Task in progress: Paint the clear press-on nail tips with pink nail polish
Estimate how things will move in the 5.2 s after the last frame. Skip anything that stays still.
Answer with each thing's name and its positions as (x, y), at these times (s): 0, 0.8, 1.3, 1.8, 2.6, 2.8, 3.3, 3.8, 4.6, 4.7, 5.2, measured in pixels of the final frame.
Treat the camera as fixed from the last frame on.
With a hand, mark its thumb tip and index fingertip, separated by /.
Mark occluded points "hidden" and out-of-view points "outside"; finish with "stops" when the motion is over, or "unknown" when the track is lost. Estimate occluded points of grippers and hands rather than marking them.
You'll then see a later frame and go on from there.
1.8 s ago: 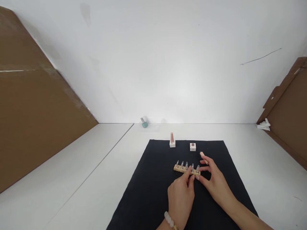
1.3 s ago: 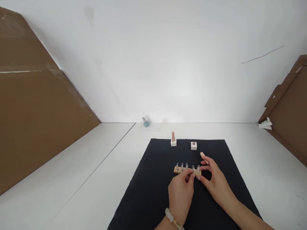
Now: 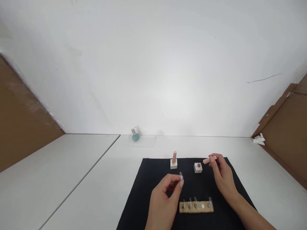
pink nail polish brush cap: (209, 160) (203, 163) (202, 163) (216, 176) (216, 178) (213, 196) (212, 196) (215, 189) (217, 173) (215, 175) (215, 213)
clear nail tip on peg: (181, 176) (187, 183) (194, 192) (195, 192) (201, 198) (202, 199) (202, 200) (203, 201) (201, 199) (202, 200) (200, 201)
left hand: (183, 179)/(184, 185) (184, 185)/(190, 188) (189, 192)/(198, 194) (191, 193)/(197, 197) (194, 200)/(204, 205) (195, 200)/(205, 205) (195, 201)/(206, 207) (194, 200)/(206, 207) (196, 200)/(205, 205) (191, 201)/(205, 203) (193, 207)/(198, 197)
right hand: (211, 158)/(208, 160) (204, 162)/(202, 161) (203, 162)/(199, 162) (219, 166)/(213, 174) (220, 173)/(216, 180) (213, 183)/(215, 199) (212, 185)/(216, 201) (215, 179)/(216, 192) (222, 166)/(215, 175) (220, 170)/(213, 175) (203, 196)/(200, 203)

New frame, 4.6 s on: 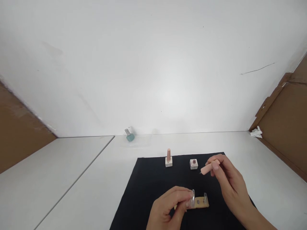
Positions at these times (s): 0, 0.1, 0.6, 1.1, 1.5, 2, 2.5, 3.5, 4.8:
pink nail polish brush cap: (209, 168) (207, 171) (205, 209) (207, 212) (211, 214) (215, 216) (216, 216) (213, 213) (203, 182)
clear nail tip on peg: (193, 195) (193, 197) (190, 198) (191, 199) (195, 205) (196, 208) (196, 210) (196, 209) (189, 191)
left hand: (188, 197)/(196, 201) (183, 198)/(196, 199) (181, 205)/(189, 194) (186, 207)/(192, 198) (187, 203)/(198, 201) (192, 203)/(202, 208) (194, 205)/(202, 211) (196, 210)/(199, 214) (188, 195)/(190, 199)
right hand: (213, 161)/(207, 170) (211, 165)/(205, 171) (193, 193)/(191, 200) (192, 197)/(199, 206) (194, 196)/(199, 204) (197, 196)/(200, 205) (197, 199)/(200, 205) (195, 198)/(199, 203) (203, 169)/(196, 169)

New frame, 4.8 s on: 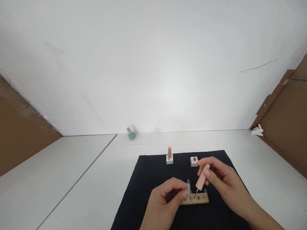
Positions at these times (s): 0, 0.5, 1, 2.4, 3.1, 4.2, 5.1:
pink nail polish brush cap: (202, 178) (202, 174) (205, 169) (203, 170) (201, 187) (192, 205) (190, 211)
clear nail tip on peg: (189, 187) (191, 190) (192, 190) (193, 192) (185, 181) (188, 189) (187, 192)
left hand: (188, 190)/(190, 194) (189, 192)/(192, 196) (189, 194)/(194, 198) (189, 193)/(193, 199) (186, 183)/(182, 187) (187, 190)/(187, 194) (183, 190)/(189, 197)
right hand: (202, 166)/(195, 166) (202, 165)/(200, 167) (205, 160)/(202, 164) (201, 161)/(202, 167) (199, 179)/(198, 176) (189, 193)/(190, 200) (186, 196)/(190, 207)

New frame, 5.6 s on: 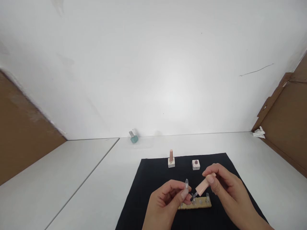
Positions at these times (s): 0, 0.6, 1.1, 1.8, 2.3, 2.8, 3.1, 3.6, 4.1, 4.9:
pink nail polish brush cap: (204, 185) (204, 181) (211, 175) (203, 182) (207, 173) (203, 171) (211, 158) (214, 157) (214, 158) (213, 160)
clear nail tip on peg: (187, 185) (191, 191) (192, 191) (193, 196) (194, 195) (185, 185) (195, 191) (209, 212) (203, 201) (203, 197)
left hand: (191, 187)/(189, 190) (194, 192)/(194, 196) (190, 193)/(193, 198) (188, 194)/(194, 203) (195, 194)/(194, 194) (190, 186)/(191, 184) (200, 196)/(198, 196) (203, 209)/(210, 212) (196, 198)/(204, 203) (195, 198)/(203, 198)
right hand: (206, 173)/(203, 180) (206, 172)/(208, 183) (212, 166)/(214, 179) (203, 174)/(206, 185) (209, 160)/(206, 170) (208, 163)/(201, 159) (214, 153)/(208, 151) (219, 150)/(213, 153) (219, 152)/(213, 156) (216, 153)/(211, 157)

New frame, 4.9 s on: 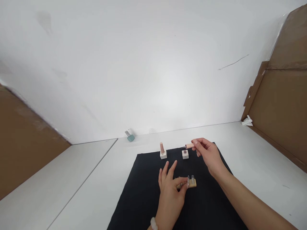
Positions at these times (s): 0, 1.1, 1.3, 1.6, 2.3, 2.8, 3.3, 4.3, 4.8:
pink nail polish brush cap: (190, 146) (198, 156) (203, 167) (190, 181) (186, 177) (190, 172) (189, 168) (199, 164) (199, 165)
left hand: (181, 181)/(188, 181) (189, 207)/(188, 184) (190, 207)/(187, 182) (189, 209)/(186, 182) (190, 209)/(187, 181) (190, 209)/(189, 184) (188, 212)/(192, 190) (177, 185)/(181, 179) (176, 184)/(182, 178)
right hand: (192, 139)/(191, 144) (197, 143)/(196, 158) (202, 160)/(205, 167) (191, 176)/(192, 183) (186, 172)/(189, 179) (190, 167)/(193, 174) (190, 165)/(192, 170) (200, 160)/(201, 165) (200, 160)/(200, 166)

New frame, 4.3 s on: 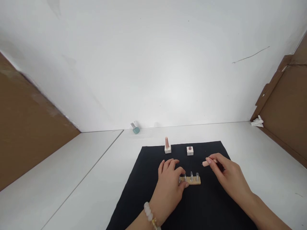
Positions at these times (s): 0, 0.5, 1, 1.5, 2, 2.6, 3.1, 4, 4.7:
pink nail polish brush cap: (207, 163) (206, 164) (208, 159) (209, 156) (196, 146) (190, 146) stops
left hand: (181, 181)/(185, 176) (180, 180)/(187, 175) (181, 193)/(187, 187) (201, 214)/(196, 179) (200, 211)/(195, 178) (199, 210)/(195, 179) (201, 214)/(196, 180) (200, 211)/(197, 179) (194, 213)/(193, 183)
right hand: (208, 158)/(208, 164) (208, 158)/(207, 164) (211, 156)/(209, 159) (213, 149)/(210, 155) (197, 144)/(198, 147) (192, 143)/(192, 146) (191, 143)/(192, 147) (187, 144)/(188, 140) (197, 181)/(197, 181)

